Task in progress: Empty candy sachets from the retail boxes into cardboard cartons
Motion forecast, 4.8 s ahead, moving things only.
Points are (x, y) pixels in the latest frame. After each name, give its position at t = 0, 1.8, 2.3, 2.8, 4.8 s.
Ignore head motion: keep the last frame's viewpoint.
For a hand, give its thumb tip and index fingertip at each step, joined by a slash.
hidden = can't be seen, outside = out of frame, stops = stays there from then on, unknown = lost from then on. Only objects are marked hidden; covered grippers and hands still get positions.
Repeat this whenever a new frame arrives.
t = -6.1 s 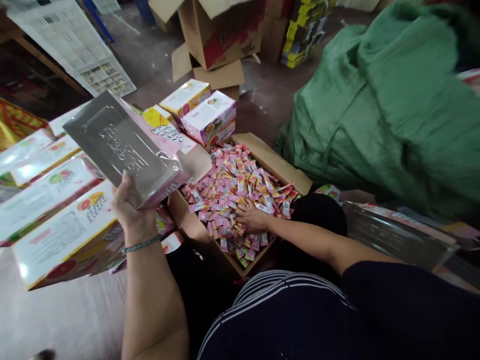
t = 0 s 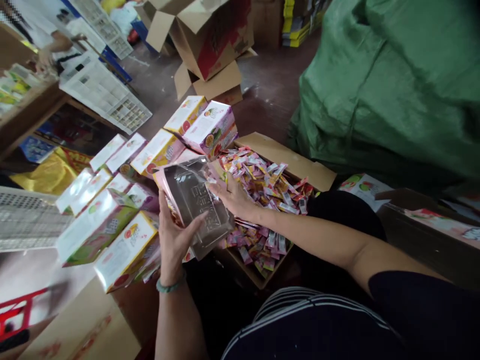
pink and yellow grapefruit candy box: (195, 203) (137, 213) (138, 217) (139, 220) outside
left hand: (198, 215)/(160, 189) (134, 226)/(129, 225) unknown
right hand: (204, 183)/(210, 177) (254, 248)/(244, 234) (270, 250)/(264, 251) (219, 246)/(219, 235) (281, 171)/(294, 159)

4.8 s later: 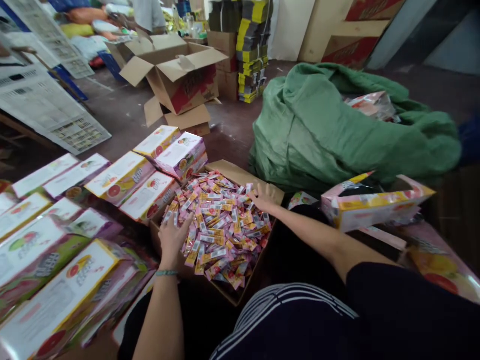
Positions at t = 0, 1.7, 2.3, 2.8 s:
purple passion fruit candy box: (181, 155) (180, 162) (182, 182) (184, 215)
right hand: (248, 193)/(257, 183) (183, 182)/(158, 167) unknown

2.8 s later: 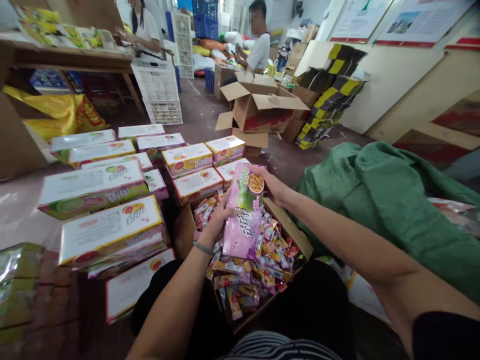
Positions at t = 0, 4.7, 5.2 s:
purple passion fruit candy box: (245, 210) (245, 179) (186, 180)
left hand: (240, 213)/(238, 186) (222, 191)/(228, 194) (163, 196)/(171, 190)

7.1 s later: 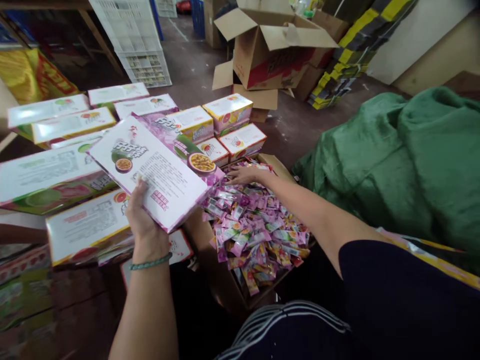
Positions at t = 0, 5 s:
purple passion fruit candy box: (156, 170) (187, 195)
left hand: (145, 181)/(142, 169) (161, 201)/(170, 190)

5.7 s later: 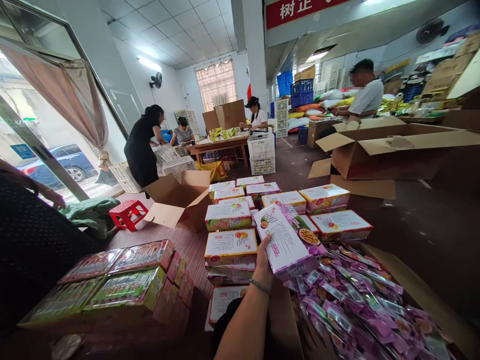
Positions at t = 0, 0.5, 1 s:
purple passion fruit candy box: (287, 237) (288, 235) (289, 223)

